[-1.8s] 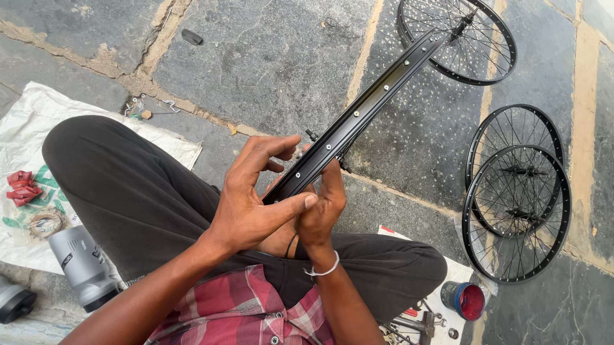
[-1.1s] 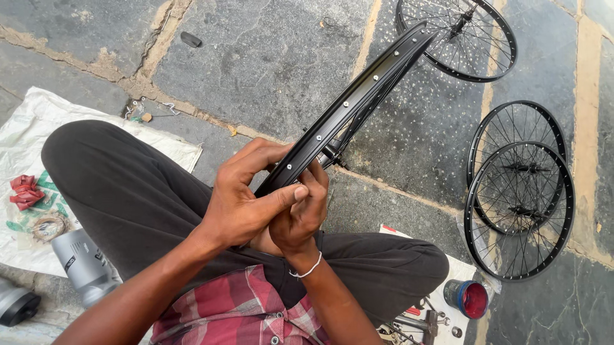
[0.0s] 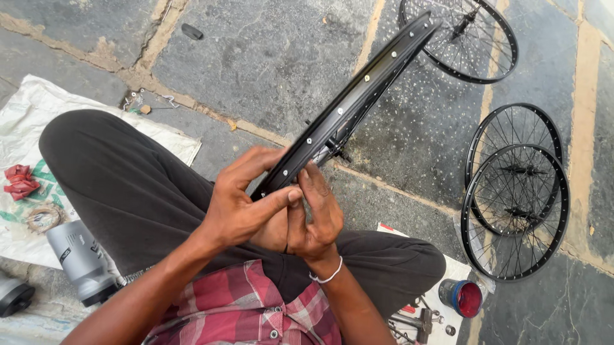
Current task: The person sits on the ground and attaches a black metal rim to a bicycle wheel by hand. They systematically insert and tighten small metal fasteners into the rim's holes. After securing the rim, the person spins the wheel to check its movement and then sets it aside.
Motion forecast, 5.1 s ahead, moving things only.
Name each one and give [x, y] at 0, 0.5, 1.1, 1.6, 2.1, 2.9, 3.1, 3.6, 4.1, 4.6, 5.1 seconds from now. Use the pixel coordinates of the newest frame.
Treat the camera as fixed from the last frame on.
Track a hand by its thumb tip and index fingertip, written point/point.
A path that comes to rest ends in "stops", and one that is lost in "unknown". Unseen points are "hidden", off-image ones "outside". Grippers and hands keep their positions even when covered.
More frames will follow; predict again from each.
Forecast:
black spoked bicycle wheel: [342, 113] [347, 114] [348, 118] [354, 117] [351, 115] [343, 114] [342, 116] [350, 122] [354, 122] [356, 120] [341, 105]
small silver spoke wrench: hidden hidden hidden hidden hidden hidden hidden [307, 189] [316, 179] [324, 171] [331, 163]
left hand: [295, 193]/[293, 153] [303, 194]/[290, 159] [303, 197]/[293, 175] [308, 201]/[308, 167] [310, 188]/[302, 153] [294, 190]/[282, 148] [295, 196]/[291, 152] [306, 194]/[283, 153] [305, 205]/[297, 161] [308, 196]/[290, 159] [313, 162]/[302, 136]
right hand: [298, 193]/[305, 172] [287, 175]/[310, 171] [304, 188]/[300, 161] [277, 191]/[302, 177] [314, 170]/[314, 152] [282, 190]/[301, 169] [293, 180]/[302, 169] [285, 175]/[305, 171] [313, 198]/[309, 161] [304, 187]/[317, 170] [325, 179]/[339, 166]

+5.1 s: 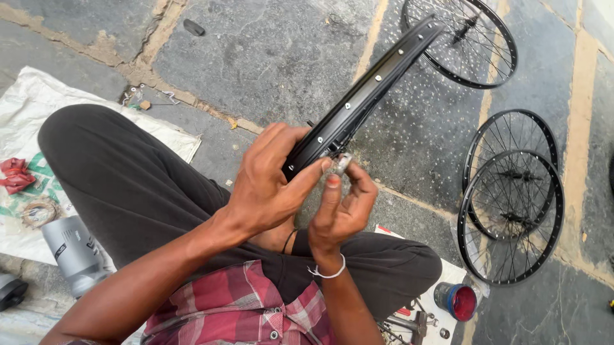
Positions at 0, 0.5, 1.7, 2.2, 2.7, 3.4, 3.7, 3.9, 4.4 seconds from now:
black spoked bicycle wheel: [355, 107] [359, 119] [364, 122] [366, 124] [361, 126] [360, 114] [363, 113] [361, 113] [368, 113]
small silver spoke wrench: [341, 164] [316, 190] [320, 195] hidden hidden hidden [323, 171] [319, 173] [323, 177]
left hand: [325, 162]/[315, 136] [310, 195]/[293, 172] [313, 197]/[301, 165] [315, 208]/[309, 169] [312, 202]/[302, 159] [308, 183]/[298, 154] [314, 186]/[299, 154] [312, 181]/[292, 151] [317, 180]/[302, 132]
right hand: [334, 180]/[348, 167] [319, 192]/[300, 153] [296, 177]/[320, 174] [315, 200]/[316, 164] [302, 180]/[313, 174] [308, 188]/[302, 140] [307, 171]/[310, 145] [312, 176]/[320, 149] [304, 163]/[325, 160]

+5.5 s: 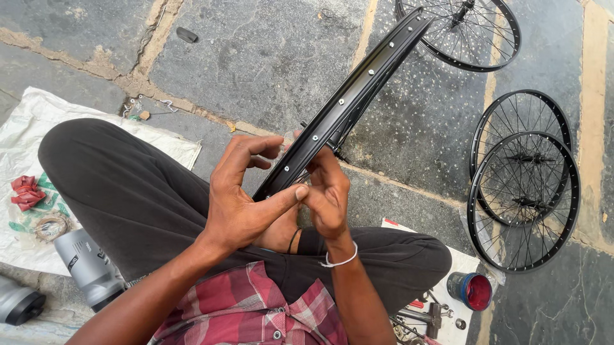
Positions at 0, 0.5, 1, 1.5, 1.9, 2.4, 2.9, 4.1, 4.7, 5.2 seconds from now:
black spoked bicycle wheel: [341, 109] [343, 107] [337, 111] [345, 111] [340, 112] [338, 109] [334, 111] [326, 108] [338, 108] [328, 116]
small silver spoke wrench: [303, 177] [302, 178] [301, 178] hidden hidden hidden [305, 184] [317, 144] [298, 177] hidden
left hand: [300, 189]/[279, 141] [304, 194]/[301, 154] [298, 191]/[279, 152] [304, 192]/[287, 154] [300, 191]/[300, 157] [300, 191]/[289, 146] [298, 171]/[289, 128] [301, 151]/[290, 124] [295, 188]/[277, 158] [287, 192]/[278, 162]
right hand: [303, 189]/[302, 150] [280, 189]/[299, 169] [299, 188]/[299, 147] [283, 167]/[308, 152] [288, 187]/[295, 167] [297, 189]/[308, 152] [286, 169]/[303, 146] [314, 158]/[332, 144] [297, 187]/[303, 155] [280, 179]/[299, 170]

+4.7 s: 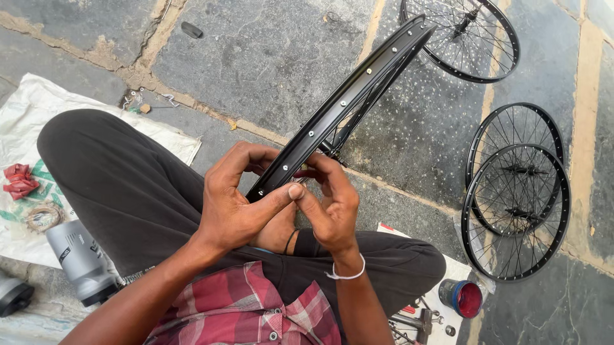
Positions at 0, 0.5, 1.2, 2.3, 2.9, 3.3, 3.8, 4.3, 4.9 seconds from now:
black spoked bicycle wheel: [341, 113] [331, 120] [329, 125] [344, 123] [345, 126] [351, 119] [336, 118] [339, 129] [338, 119]
left hand: [295, 189]/[279, 158] [287, 193]/[279, 163] [296, 204]/[301, 162] [307, 190]/[294, 163] [305, 201]/[308, 163] [328, 170]/[321, 138] [292, 200]/[272, 174] [295, 206]/[273, 172] [292, 196]/[269, 164]
right hand: [297, 189]/[304, 157] [281, 180]/[300, 172] [298, 189]/[307, 172] [306, 176]/[307, 153] [294, 191]/[309, 178] [331, 182]/[342, 167] [295, 198]/[279, 157] [277, 189]/[301, 183] [277, 181]/[296, 174]

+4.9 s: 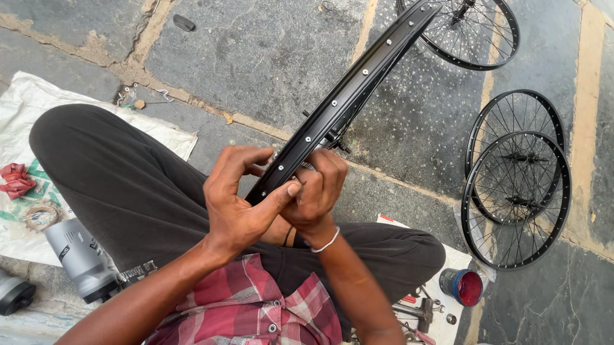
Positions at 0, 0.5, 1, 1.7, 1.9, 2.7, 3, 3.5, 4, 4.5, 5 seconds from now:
left hand: [294, 184]/[270, 152] [304, 197]/[291, 166] [306, 196]/[305, 159] [292, 190]/[271, 155] [294, 191]/[280, 167] [293, 192]/[282, 155] [295, 195]/[283, 155] [292, 196]/[279, 169] [302, 190]/[300, 152] [300, 178]/[279, 143] [297, 181]/[297, 145]
right hand: [278, 170]/[297, 162] [306, 194]/[300, 164] [277, 190]/[293, 175] [299, 192]/[297, 159] [299, 189]/[285, 155] [285, 172]/[300, 165] [300, 175]/[320, 161] [286, 190]/[285, 157] [292, 184]/[302, 171] [299, 178]/[300, 143] [289, 179]/[298, 168]

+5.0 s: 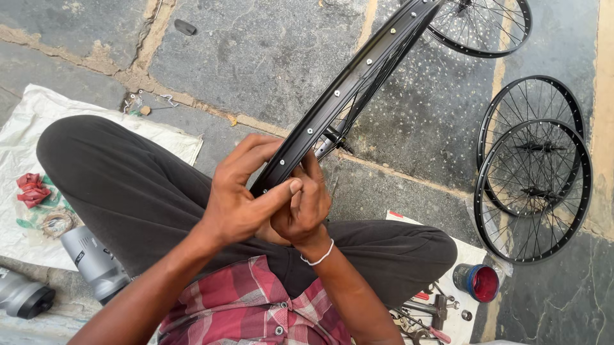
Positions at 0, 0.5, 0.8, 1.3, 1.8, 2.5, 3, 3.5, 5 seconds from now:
black spoked bicycle wheel: [342, 102] [345, 113] [339, 109] [342, 111] [342, 108] [348, 116] [357, 132] [347, 132] [342, 111]
left hand: [293, 184]/[292, 147] [297, 195]/[295, 152] [293, 189]/[273, 143] [302, 196]/[285, 136] [299, 191]/[283, 156] [301, 197]/[288, 163] [298, 197]/[285, 157] [294, 197]/[283, 160] [298, 193]/[284, 153]
right hand: [287, 181]/[296, 169] [285, 188]/[297, 182] [284, 164]/[306, 160] [299, 190]/[309, 147] [294, 183]/[295, 143] [293, 189]/[282, 140] [293, 176]/[303, 160] [286, 200]/[283, 148] [288, 179]/[286, 141]

